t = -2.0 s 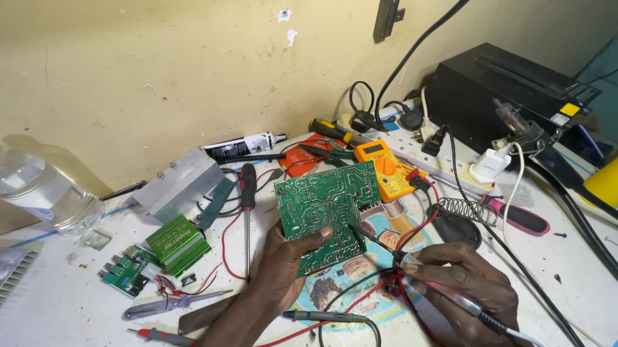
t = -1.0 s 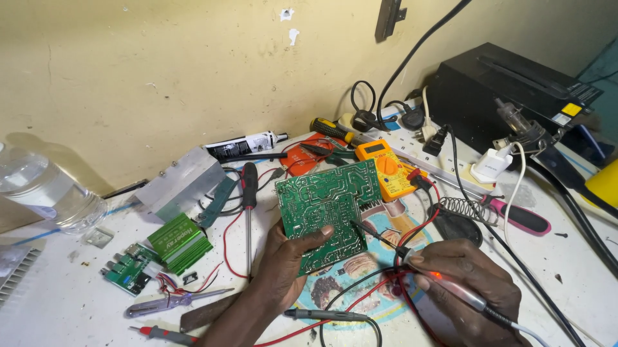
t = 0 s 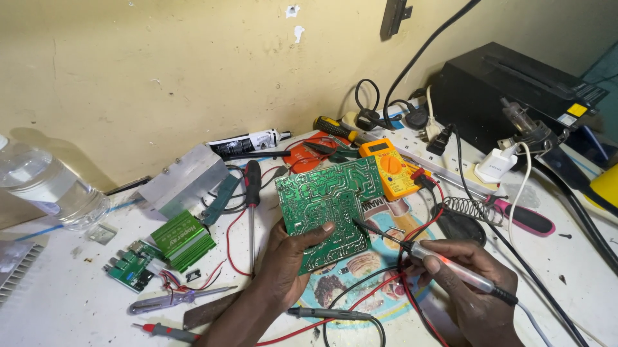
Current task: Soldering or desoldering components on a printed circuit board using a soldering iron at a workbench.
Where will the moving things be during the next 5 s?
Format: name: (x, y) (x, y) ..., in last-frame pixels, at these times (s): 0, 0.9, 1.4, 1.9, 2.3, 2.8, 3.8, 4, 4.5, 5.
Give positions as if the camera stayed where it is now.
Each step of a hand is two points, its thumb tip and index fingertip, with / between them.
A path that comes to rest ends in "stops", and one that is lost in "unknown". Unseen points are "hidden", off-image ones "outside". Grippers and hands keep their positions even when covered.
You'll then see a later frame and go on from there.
large green circuit board: (327, 213) (327, 213) (328, 213) (339, 220) (334, 214) stops
soldering iron with clear handle: (446, 265) (447, 265) (448, 265) (469, 261) (469, 263) (473, 261) (526, 282) (476, 289) (537, 282) (482, 226)
brown sandpaper piece with teal backing: (219, 200) (219, 200) (219, 200) (219, 200) (219, 200) (233, 178) (377, 267) (374, 261) (380, 263) (362, 273)
left hand: (331, 227)/(291, 205) (331, 228)/(300, 205) (332, 229)/(301, 205) (334, 224)/(285, 200) (294, 207)/(286, 227) (212, 191)/(221, 197) (355, 271)/(358, 274) (355, 269)/(358, 273) (359, 268)/(361, 270) (316, 223)/(318, 233)
right hand: (428, 262)/(428, 245) (429, 262)/(427, 245) (431, 263)/(428, 246) (454, 251)/(449, 240) (452, 250)/(445, 242) (454, 251)/(452, 239) (489, 282)/(488, 276) (455, 293)/(450, 291) (506, 310)/(499, 268) (461, 210)/(456, 198)

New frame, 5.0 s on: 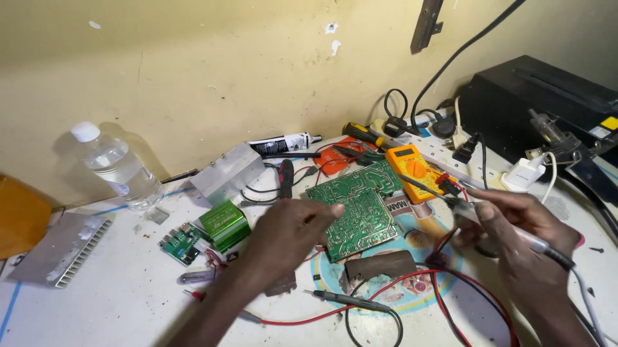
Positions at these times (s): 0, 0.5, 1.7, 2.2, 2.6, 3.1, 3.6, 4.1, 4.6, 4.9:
soldering iron with clear handle: (495, 224) (450, 226) (462, 223) (418, 245) (424, 239) (466, 201) (471, 219) (465, 228) (462, 231) (457, 233)
left hand: (341, 212)/(341, 224) (262, 232)/(273, 241) (318, 232)/(319, 235) (382, 257)/(357, 246) (385, 251)/(380, 254) (367, 211)/(368, 210) (365, 216)/(366, 216) stops
right hand: (476, 207)/(472, 198) (431, 210)/(420, 200) (447, 211)/(432, 196) (390, 265)/(389, 232) (393, 253)/(394, 227) (456, 201)/(448, 194) (463, 218)/(454, 212) (455, 228)/(447, 216) (451, 232)/(443, 220) (447, 235)/(439, 224)

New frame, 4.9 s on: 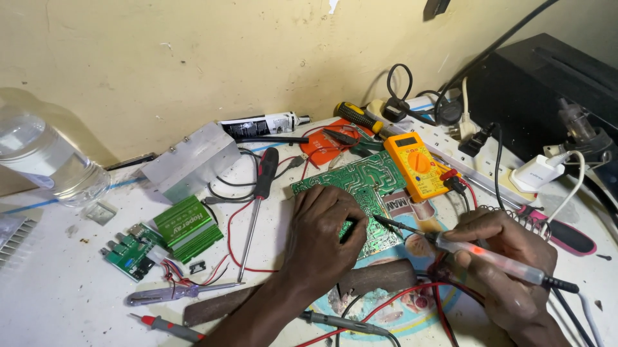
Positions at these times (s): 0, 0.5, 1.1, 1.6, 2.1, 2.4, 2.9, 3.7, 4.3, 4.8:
soldering iron with clear handle: (477, 252) (480, 250) (477, 251) (481, 247) (478, 246) (479, 244) (477, 244) (493, 245) (491, 225) (494, 239)
right hand: (466, 254)/(452, 237) (473, 252)/(455, 233) (466, 252)/(452, 233) (465, 242)/(455, 231) (465, 241)/(456, 231) (467, 239)/(457, 229) (466, 241)/(457, 230) (475, 237)/(462, 234) (463, 219)/(467, 204) (459, 223)/(462, 213)

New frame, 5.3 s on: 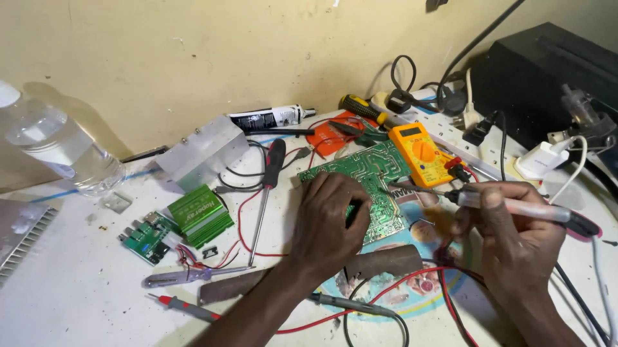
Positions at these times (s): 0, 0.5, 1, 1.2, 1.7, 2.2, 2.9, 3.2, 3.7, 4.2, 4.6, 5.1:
large green circuit board: (365, 191) (365, 191) (365, 191) (365, 191) (365, 191) (370, 198) (370, 200) (367, 202) (366, 206) (370, 213) (371, 204) (364, 206)
soldering iron with clear handle: (496, 202) (496, 217) (526, 213) (536, 214) (525, 217) (492, 221) (529, 212) (537, 211) (487, 218) (475, 227) (461, 230) (484, 225)
left hand: (363, 204)/(366, 206) (359, 201)/(359, 202) (330, 180)/(329, 183) (294, 184)/(291, 190) (335, 200)/(326, 180) (383, 245)/(355, 182) (380, 243)/(347, 180) (351, 207)/(326, 166) (342, 197)/(326, 157) (331, 184)/(319, 157) (320, 182)/(309, 165) (314, 180)/(318, 170)
right hand: (484, 196)/(476, 197) (481, 209)/(475, 204) (511, 200)/(508, 206) (520, 200)/(514, 205) (508, 205)/(499, 204) (470, 214)/(462, 200) (508, 203)/(502, 197) (524, 198)/(515, 203) (467, 210)/(461, 197) (453, 210)/(442, 194) (441, 222)/(427, 198) (460, 212)/(456, 206)

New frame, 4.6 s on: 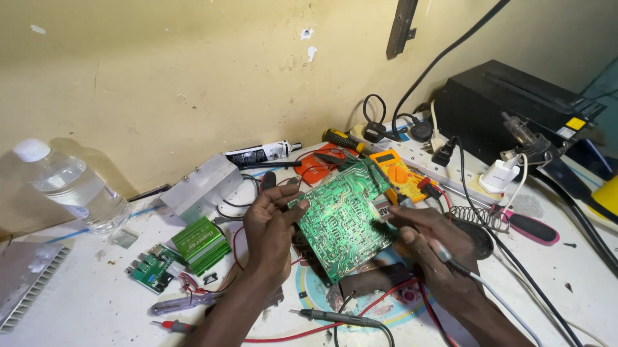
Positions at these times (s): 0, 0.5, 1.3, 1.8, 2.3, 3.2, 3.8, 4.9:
soldering iron with clear handle: (425, 236) (446, 231) (441, 235) (440, 237) (437, 238) (432, 240) (413, 234) (443, 219)
left hand: (307, 204)/(296, 191) (301, 203)/(304, 194) (279, 224)/(281, 215) (275, 220)/(273, 220) (275, 231)/(279, 220) (323, 217)/(319, 214) (370, 245)/(363, 232) (341, 223)/(344, 223)
right hand: (407, 231)/(396, 211) (425, 222)/(423, 217) (419, 224)/(419, 215) (420, 227)/(417, 219) (417, 229)/(415, 219) (405, 235)/(397, 217) (379, 241)/(384, 217) (423, 220)/(425, 204)

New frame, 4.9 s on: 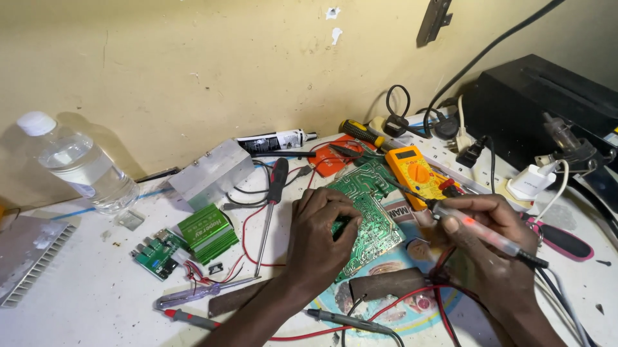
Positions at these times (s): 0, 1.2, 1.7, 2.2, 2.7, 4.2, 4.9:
soldering iron with clear handle: (469, 224) (452, 243) (455, 243) (456, 243) (451, 245) (446, 253) (450, 252)
right hand: (447, 223)/(449, 206) (429, 242)/(434, 231) (430, 242)/(435, 232) (432, 238)/(440, 231) (427, 243)/(430, 236) (420, 248)/(426, 246) (426, 244)/(432, 240)

